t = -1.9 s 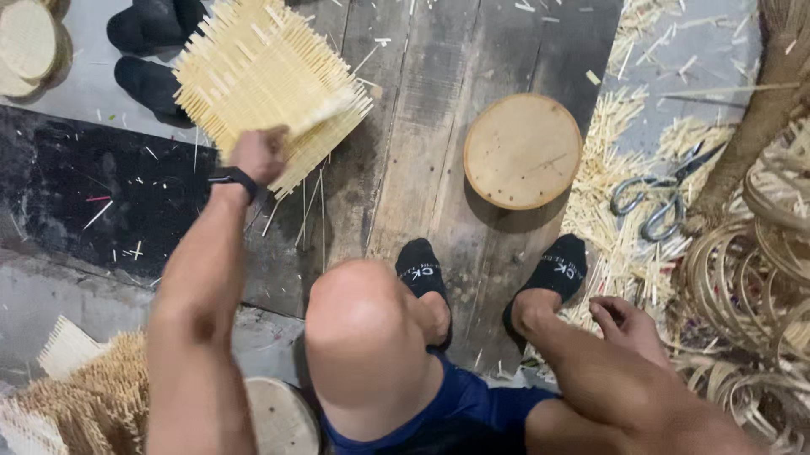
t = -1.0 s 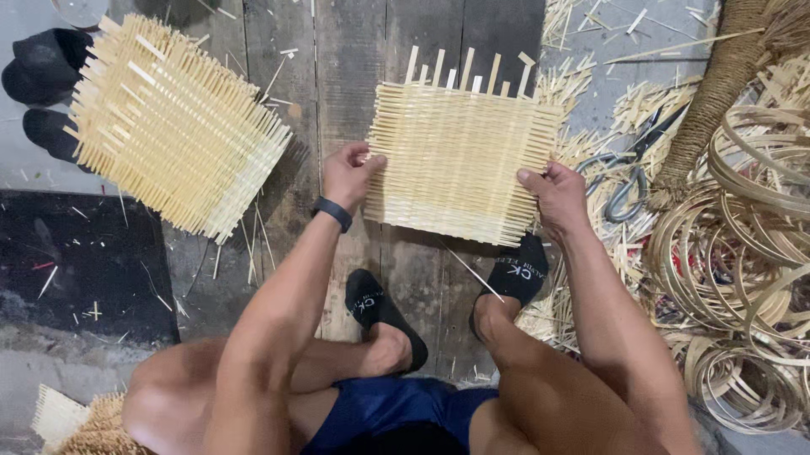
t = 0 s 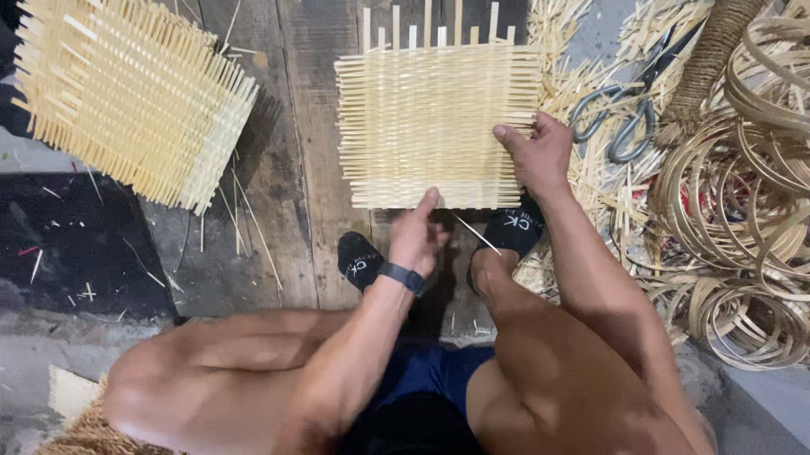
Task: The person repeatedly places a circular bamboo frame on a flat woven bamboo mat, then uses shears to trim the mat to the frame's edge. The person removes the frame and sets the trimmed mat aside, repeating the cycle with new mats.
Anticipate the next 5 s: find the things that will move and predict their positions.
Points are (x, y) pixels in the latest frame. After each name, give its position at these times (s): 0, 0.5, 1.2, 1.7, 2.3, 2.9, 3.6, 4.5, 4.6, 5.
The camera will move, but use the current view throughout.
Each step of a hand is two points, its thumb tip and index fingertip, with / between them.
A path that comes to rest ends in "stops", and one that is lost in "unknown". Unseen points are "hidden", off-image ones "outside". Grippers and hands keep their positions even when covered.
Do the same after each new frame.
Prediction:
woven bamboo mat: (437, 124) (446, 73) (457, 84) stops
thin bamboo hoop: hidden hidden outside outside outside (692, 160) (525, 240) (482, 147) (481, 140) (451, 85)
left hand: (433, 193)/(429, 202) (432, 164)/(430, 165) (453, 202)/(450, 198) (484, 221)/(478, 213) (493, 228)/(488, 229) (588, 28)/(598, 52) (498, 67)/(496, 158) (370, 66)/(380, 109) (385, 49)/(377, 98) (359, 49)/(366, 49)
right hand: (498, 128)/(503, 116) (509, 77)/(520, 68) outside outside outside (681, 293)/(685, 252) (495, 161)/(509, 156) (619, 64)/(601, 114) (617, 58)/(614, 108) (537, 76)/(540, 65)

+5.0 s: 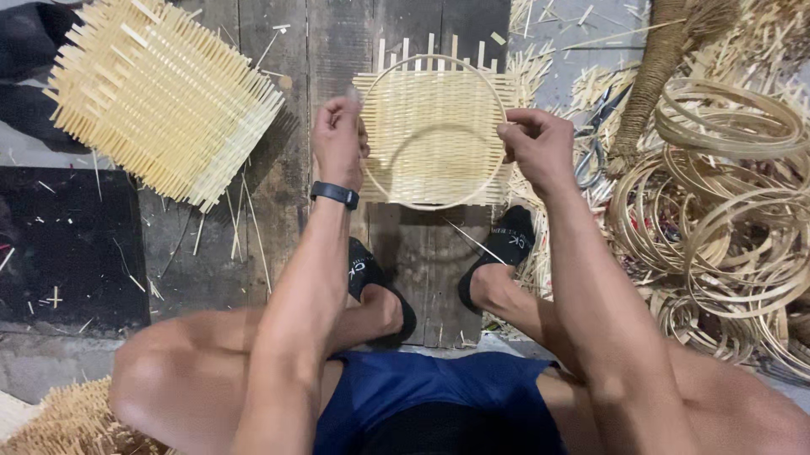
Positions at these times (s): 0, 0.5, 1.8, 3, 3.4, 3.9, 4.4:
thin bamboo hoop: (432, 131) (434, 136) (433, 141) (448, 148) (445, 147) (442, 148) (446, 141)
left hand: (357, 101)/(362, 103) (377, 135)/(371, 129) (380, 146)/(372, 138) (434, 92)/(431, 84) (438, 88)/(435, 79) (435, 84)/(433, 78) (428, 73)/(428, 76)
right hand: (500, 126)/(501, 119) (491, 134)/(494, 124) (484, 126)/(489, 120) (411, 196)/(408, 161) (415, 206)/(436, 205) (434, 192)/(435, 187) (412, 197)/(408, 157)

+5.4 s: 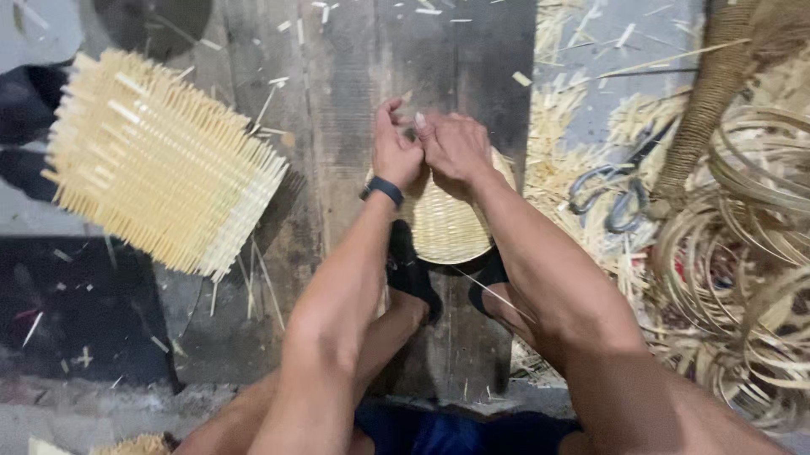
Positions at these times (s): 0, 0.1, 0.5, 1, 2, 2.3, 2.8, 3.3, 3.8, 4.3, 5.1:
woven bamboo mat: (447, 206) (451, 205) (446, 200) (473, 179) (468, 218) (472, 222) (468, 229) (470, 224) (470, 222) (459, 230) (470, 226)
thin bamboo hoop: (447, 202) (453, 201) (448, 197) (473, 183) (467, 218) (470, 222) (469, 228) (470, 225) (473, 222) (460, 231) (473, 226)
round wooden disc with handle: hidden hidden hidden hidden (469, 216) (472, 222) (471, 228) (474, 225) (474, 224) (461, 232) (474, 229)
metal shears: (620, 181) (620, 181) (620, 181) (620, 181) (592, 236) (532, 195) (537, 194) (546, 195) (533, 190) (519, 192) (532, 191)
left hand: (419, 121)/(400, 99) (389, 144)/(374, 132) (386, 165)/(383, 173) (459, 201)/(469, 175) (484, 253)/(489, 206) (492, 245)/(449, 190) (478, 260)/(477, 192) (495, 242)/(461, 187) (473, 258)/(491, 199) (454, 260)/(493, 217) (477, 261)/(465, 195)
right hand: (423, 117)/(426, 124) (399, 140)/(416, 142) (403, 138)/(419, 131) (704, 267)/(712, 264) (574, 239)/(595, 240) (549, 214)/(575, 197) (556, 210)/(573, 202) (559, 205)/(578, 198) (554, 204)/(580, 194) (548, 197)/(561, 187) (547, 213)/(581, 194)

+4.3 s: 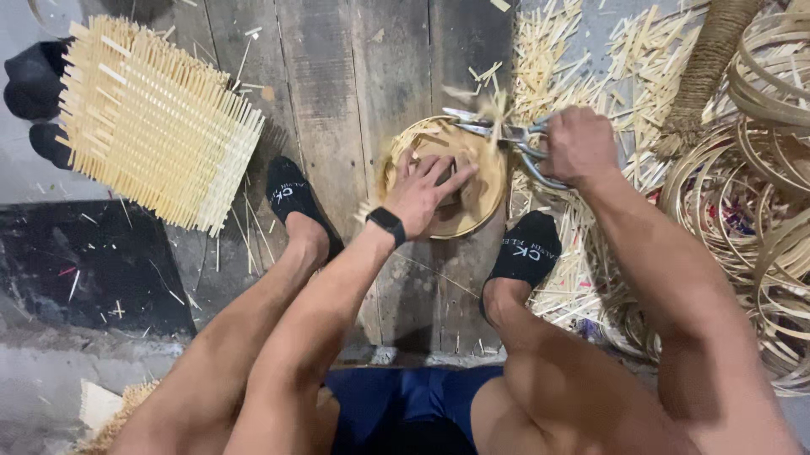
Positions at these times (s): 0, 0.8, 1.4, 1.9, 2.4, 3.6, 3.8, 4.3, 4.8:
woven bamboo mat: (444, 176) (455, 170) (446, 166) (448, 169) (449, 179) (468, 186) (466, 197) (457, 190) (454, 187)
thin bamboo hoop: (444, 176) (457, 170) (446, 167) (448, 169) (449, 179) (469, 185) (468, 197) (459, 191) (457, 188)
round wooden disc with handle: (445, 177) (459, 172) (446, 169) (449, 169) (450, 179) (463, 190) (459, 197) (451, 189) (448, 183)
metal shears: (514, 134) (528, 131) (536, 138) (537, 134) (506, 135) (626, 123) stops
left hand: (442, 209)/(476, 158) (465, 208)/(444, 135) (470, 213)/(455, 140) (455, 204)/(472, 147) (444, 214)/(480, 179) (455, 111)/(446, 122) (474, 120)/(458, 118) (414, 141)/(406, 138) (399, 156)/(400, 163)
right hand: (546, 137)/(562, 125) (546, 156)/(585, 132) (537, 165)/(579, 151) (550, 148)/(583, 138) (550, 153)/(560, 123) (507, 164)/(510, 153) (505, 165)/(508, 164) (504, 184)/(511, 184) (505, 179)/(509, 190)

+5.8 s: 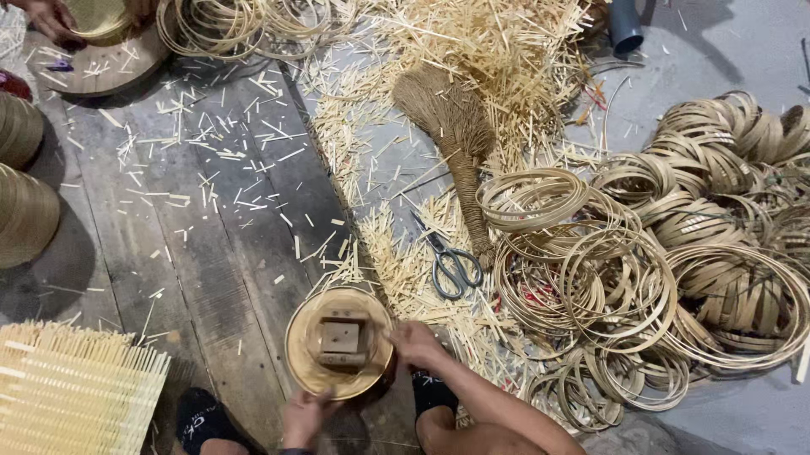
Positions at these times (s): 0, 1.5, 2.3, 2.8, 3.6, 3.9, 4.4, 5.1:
woven bamboo mat: (339, 343) (322, 355) (139, 146) (139, 146) hidden hidden hidden hidden
woven bamboo mat: (73, 394) (73, 394) (73, 394) (27, 407) (292, 335) (308, 333) (317, 332) (321, 332)
thin bamboo hoop: (339, 343) (321, 355) (137, 148) (137, 148) hidden hidden hidden hidden
round wooden disc with handle: (340, 341) (399, 316) (331, 332) (334, 326) hidden hidden hidden hidden
left hand: (333, 383)/(327, 378) (318, 389)/(318, 379) (258, 338)/(249, 334) (147, 417)/(107, 401) (316, 402)/(323, 372) (286, 370)/(247, 361) (277, 359)/(251, 345) (339, 399)/(341, 349)
right hand: (379, 337)/(391, 338) (416, 314)/(409, 290) (371, 327)/(365, 329) (378, 329)/(380, 339) (383, 295)/(369, 301) (374, 317)/(373, 306) (379, 317)/(377, 304) (505, 217)/(519, 209)

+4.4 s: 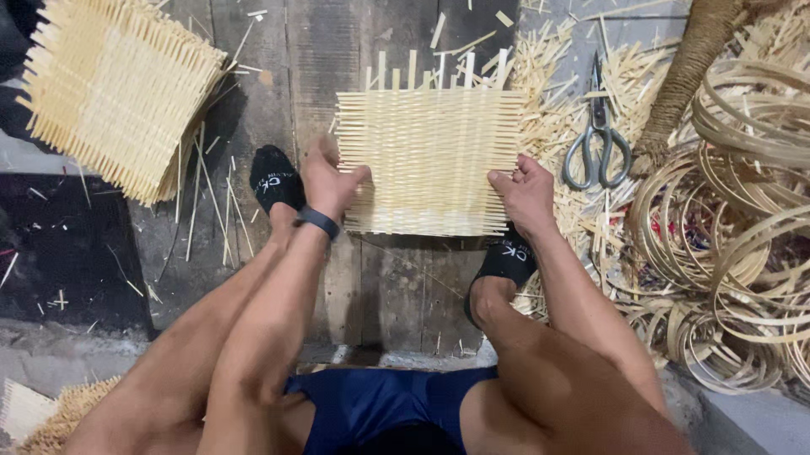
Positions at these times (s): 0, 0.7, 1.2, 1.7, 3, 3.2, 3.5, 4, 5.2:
thin bamboo hoop: hidden (793, 123) (590, 106) (467, 148) (422, 156) (429, 157) (427, 156) (430, 155) (440, 161)
left hand: (366, 165)/(345, 136) (411, 233)/(435, 188) (426, 73)/(448, 58) (332, 104)/(355, 141) (364, 154)/(357, 134) (364, 155)/(361, 136) (366, 155)/(359, 139) (371, 151)/(363, 139) (430, 94)/(434, 96)
right hand: (492, 175)/(495, 159) (731, 129)/(760, 128) (692, 216)/(671, 217) (602, 119)/(567, 134) (491, 160)/(499, 151) (493, 163)/(499, 154) (493, 161)/(499, 155) (494, 162)/(500, 157) (396, 213)/(396, 182)

